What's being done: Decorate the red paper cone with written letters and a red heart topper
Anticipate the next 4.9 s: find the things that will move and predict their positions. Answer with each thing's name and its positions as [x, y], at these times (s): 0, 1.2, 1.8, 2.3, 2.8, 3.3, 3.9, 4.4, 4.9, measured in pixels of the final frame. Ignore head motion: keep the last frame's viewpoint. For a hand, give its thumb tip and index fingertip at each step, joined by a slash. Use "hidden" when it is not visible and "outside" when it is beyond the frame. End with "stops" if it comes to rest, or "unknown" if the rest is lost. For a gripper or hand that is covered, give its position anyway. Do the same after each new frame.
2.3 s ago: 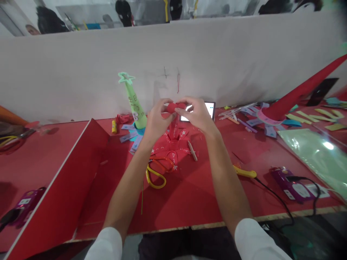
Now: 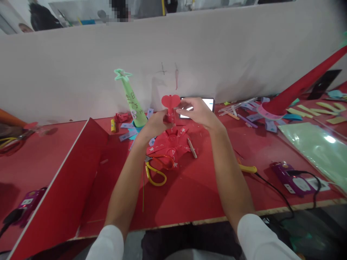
scissors with yellow and red handles: [153, 163] [153, 163] [153, 163] [146, 161] [151, 169] stops
left hand: [175, 124]/[173, 119] [179, 155]/[176, 149] [171, 171]/[171, 158] [169, 180]/[170, 169] [163, 152]/[167, 150] [136, 145]/[140, 144] [140, 142]/[139, 147] [178, 127]/[168, 114] [181, 121]/[178, 117]
right hand: [176, 110]/[174, 108] [192, 144]/[190, 142] [182, 143]/[180, 144] [182, 142]/[181, 142] [184, 144]/[181, 143] [187, 142]/[184, 143] [194, 142]/[194, 137] [198, 141]/[198, 132] [195, 139]/[194, 131]

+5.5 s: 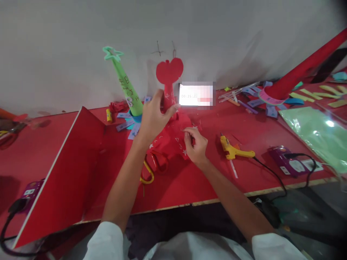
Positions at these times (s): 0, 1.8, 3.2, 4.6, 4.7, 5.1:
red paper cone with heart topper: [170, 101] [171, 115] [175, 125] [163, 113] [161, 111] [159, 110]

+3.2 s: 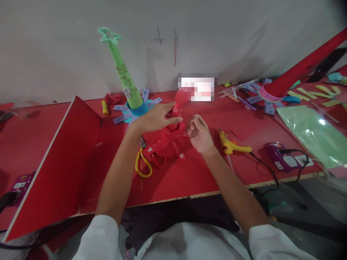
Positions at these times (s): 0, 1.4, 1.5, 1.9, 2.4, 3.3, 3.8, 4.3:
red paper cone with heart topper: [176, 118] [163, 105] [161, 101] [160, 101] [162, 101] [162, 101] [162, 101] [160, 98]
left hand: [183, 119]/[175, 118] [164, 117]/[158, 122] unknown
right hand: [193, 117]/[194, 123] [181, 126]/[186, 133] [180, 127]/[186, 132] [181, 121]/[186, 128] [195, 116]/[191, 119] [195, 115]/[186, 114] [177, 128]/[174, 127] [174, 130]/[171, 131]

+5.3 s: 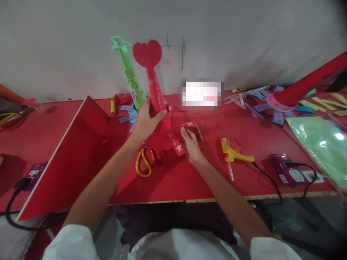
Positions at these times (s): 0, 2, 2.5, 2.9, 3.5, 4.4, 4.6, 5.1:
red paper cone with heart topper: [157, 97] hidden [111, 92] stops
scissors with yellow and red handles: [146, 152] [146, 152] [146, 152] [152, 143] [162, 139] [174, 142] [182, 142] [221, 147]
yellow hot glue gun: [232, 153] [232, 153] [232, 153] [230, 151] [236, 147] [241, 139] stops
right hand: [179, 128]/[180, 133] [170, 140]/[167, 139] [170, 151]/[162, 148] [236, 158]/[228, 143] [250, 160]/[242, 142] [181, 166]/[179, 159] [192, 162]/[192, 165] [227, 170]/[228, 174]

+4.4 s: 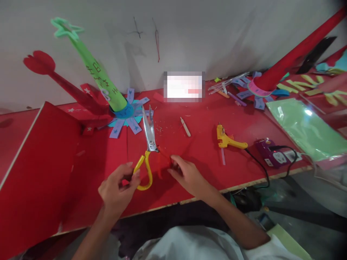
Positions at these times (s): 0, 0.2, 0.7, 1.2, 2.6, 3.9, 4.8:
scissors with yellow and red handles: [153, 150] [164, 147] [209, 143] [202, 143] [209, 132] stops
white marker pen: [185, 126] [185, 126] [185, 126] [185, 126] [182, 121] [137, 118] [137, 118]
red paper sheet: [106, 155] [106, 155] [106, 155] [106, 155] [106, 155] [101, 164] [94, 168]
left hand: [135, 168]/[130, 164] [149, 162]/[146, 156] [188, 153]/[194, 144] [194, 173]/[193, 153] [190, 137]/[191, 130] [121, 195]/[116, 171] [106, 186]/[100, 174]
right hand: [171, 169]/[168, 161] [182, 163]/[182, 165] [217, 165]/[219, 168] [217, 160]/[216, 158] [194, 127]/[188, 123] [180, 140]/[175, 140] [178, 143]/[172, 144]

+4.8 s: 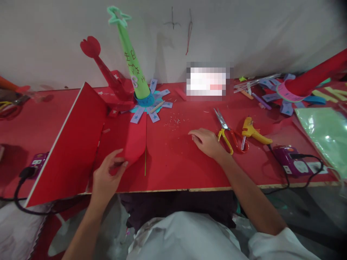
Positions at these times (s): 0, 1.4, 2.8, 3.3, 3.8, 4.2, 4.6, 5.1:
red paper sheet: [124, 141] [110, 142] [175, 140] [179, 139] [176, 143] [175, 144] [180, 152] [184, 154]
left hand: [127, 161]/[122, 151] [75, 134]/[61, 138] [160, 109]/[159, 108] [160, 112]/[157, 106] [153, 106]/[157, 103] [160, 113]/[161, 111] [160, 121]/[157, 124] [162, 120]/[161, 118]
right hand: [193, 136]/[187, 135] [192, 137]/[186, 137] [194, 115]/[190, 110] unknown

